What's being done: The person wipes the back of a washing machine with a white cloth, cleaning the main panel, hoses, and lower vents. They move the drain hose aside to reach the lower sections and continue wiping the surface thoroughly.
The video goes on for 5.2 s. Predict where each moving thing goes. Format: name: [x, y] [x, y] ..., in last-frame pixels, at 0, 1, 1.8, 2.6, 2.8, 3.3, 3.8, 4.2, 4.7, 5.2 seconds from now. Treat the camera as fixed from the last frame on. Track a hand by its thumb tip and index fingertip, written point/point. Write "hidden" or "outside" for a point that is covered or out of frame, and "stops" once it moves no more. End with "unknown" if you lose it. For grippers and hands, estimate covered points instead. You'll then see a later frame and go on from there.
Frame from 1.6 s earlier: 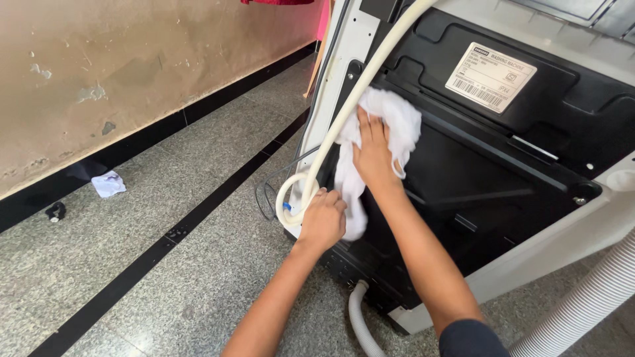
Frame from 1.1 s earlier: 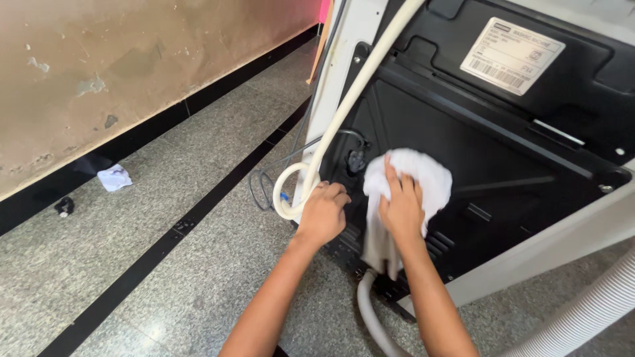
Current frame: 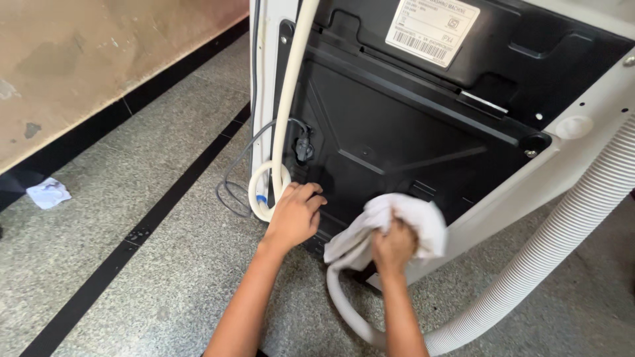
white cloth: [397, 216] [450, 189] [434, 203] [392, 193] [372, 223] [385, 231] [368, 227] [366, 241] [379, 231] [380, 245]
cream hose with knotted end: [278, 159] [294, 163] stops
left hand: [314, 211]/[322, 201] [324, 236]/[336, 222] [338, 239]/[350, 223] [339, 246]/[350, 233] [337, 247]/[347, 235] [322, 249]/[329, 234] [342, 258]/[352, 244] [305, 258]/[311, 239] [307, 251]/[312, 234] [323, 258]/[330, 240]
right hand: [383, 217]/[398, 202] [443, 190]/[497, 173] [427, 200]/[478, 198] [388, 199]/[411, 185] [361, 233]/[374, 216] [386, 234]/[406, 225] [368, 233]/[378, 218] [377, 248]/[383, 229] [388, 235]/[400, 224] [387, 252]/[393, 234]

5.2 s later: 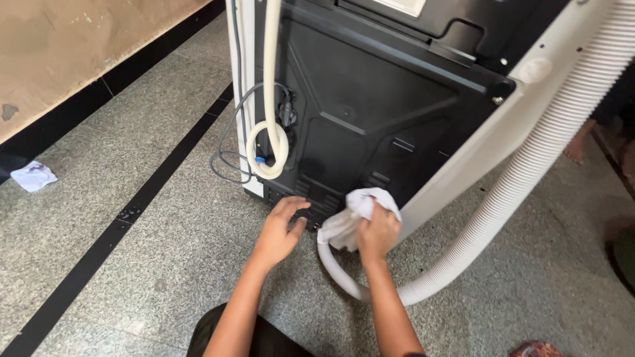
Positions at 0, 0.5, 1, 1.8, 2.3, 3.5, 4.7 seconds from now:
white cloth: [359, 208] [350, 210] [358, 216] [341, 220] [351, 209] [336, 199] [324, 119]
left hand: [303, 219]/[308, 202] [297, 218]/[302, 203] [289, 218]/[293, 204] [290, 226]/[294, 211] [302, 231]/[306, 217] [267, 236]/[270, 223] [259, 211]/[262, 199]
right hand: [365, 215]/[370, 197] [353, 217]/[362, 201] [366, 222]/[373, 206] [349, 226]/[349, 209] [342, 221]/[351, 207] [327, 203]/[335, 194] [338, 99]/[345, 76]

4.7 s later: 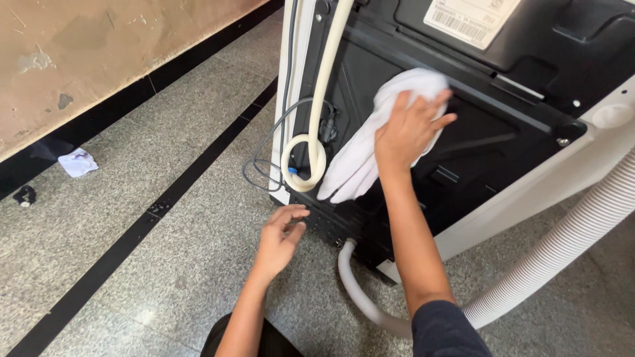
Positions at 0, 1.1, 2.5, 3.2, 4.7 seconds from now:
white cloth: [375, 139] [351, 154] [376, 227] [386, 134] [330, 155]
cream hose with knotted end: [314, 135] [311, 136] [309, 134] [305, 135] [284, 152]
left hand: [302, 225]/[306, 213] [329, 188]/[295, 139] [375, 238]/[379, 235] [311, 182]/[292, 142] [279, 197]/[274, 190]
right hand: [392, 120]/[403, 98] [363, 152]/[364, 126] [368, 246]/[414, 225] [357, 155]/[366, 131] [302, 161]/[298, 143]

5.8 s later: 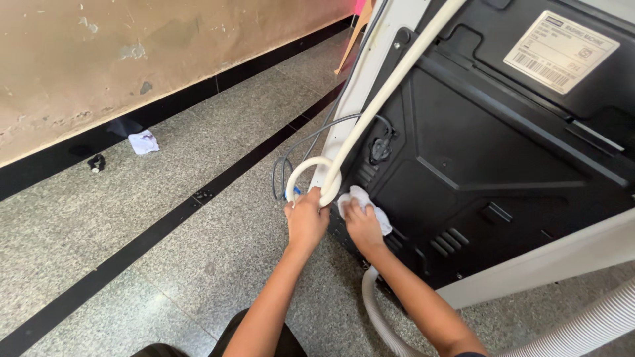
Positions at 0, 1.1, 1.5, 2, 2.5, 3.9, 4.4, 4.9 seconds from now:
white cloth: [363, 203] [386, 139] [368, 106] [355, 193] [346, 214] [341, 230] [342, 234] [336, 238]
right hand: [349, 214]/[347, 198] [360, 163]/[361, 150] [356, 135]/[362, 114] [336, 206]/[333, 200] [345, 189]/[343, 174] [358, 215]/[354, 193] [356, 212]/[356, 192] [342, 210]/[344, 196]

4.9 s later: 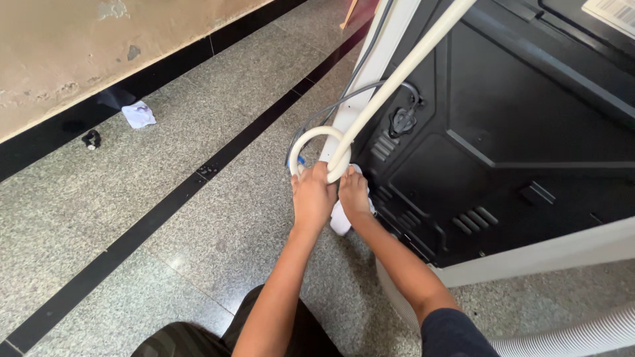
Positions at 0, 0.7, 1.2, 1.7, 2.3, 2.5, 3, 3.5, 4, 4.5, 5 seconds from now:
white cloth: [342, 213] [349, 215] [342, 217] [343, 220] [406, 168] [373, 172] [383, 224] [406, 158] [413, 214] [404, 146] [445, 233]
cream hose with knotted end: [348, 137] [349, 140] [352, 140] [346, 141] [352, 137] [352, 132] [358, 138] [384, 126] stops
left hand: [331, 180]/[327, 171] [334, 183]/[331, 176] [337, 182]/[332, 175] [327, 185]/[324, 175] [334, 178]/[329, 171] [336, 175]/[330, 172] [340, 181]/[332, 165] [337, 233]/[329, 208] [319, 231]/[317, 219] [338, 236]/[335, 223] [341, 230]/[337, 219]
right hand: [348, 184]/[350, 170] [356, 187]/[358, 170] [349, 174]/[355, 154] [360, 182]/[363, 159] [416, 155]/[453, 131] [384, 163]/[402, 142] [393, 204]/[388, 184] [410, 152]/[414, 138] [420, 210]/[422, 200] [396, 158]/[397, 140] [463, 219]/[482, 202]

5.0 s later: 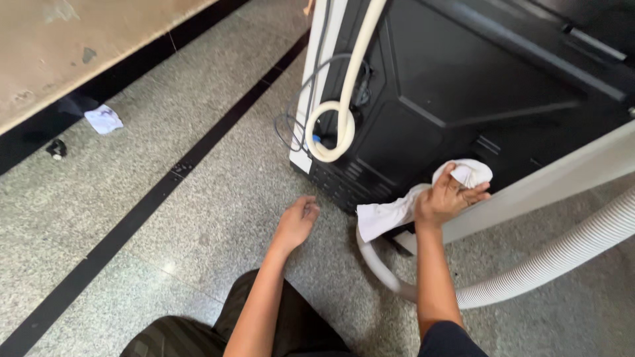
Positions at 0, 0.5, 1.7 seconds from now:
white cloth: [415, 201] [356, 189] [348, 189]
left hand: [315, 210]/[312, 200] [285, 215]/[283, 207] [287, 220]/[287, 215]
right hand: [430, 187]/[446, 168] [340, 183]/[334, 168] [337, 193]/[335, 179]

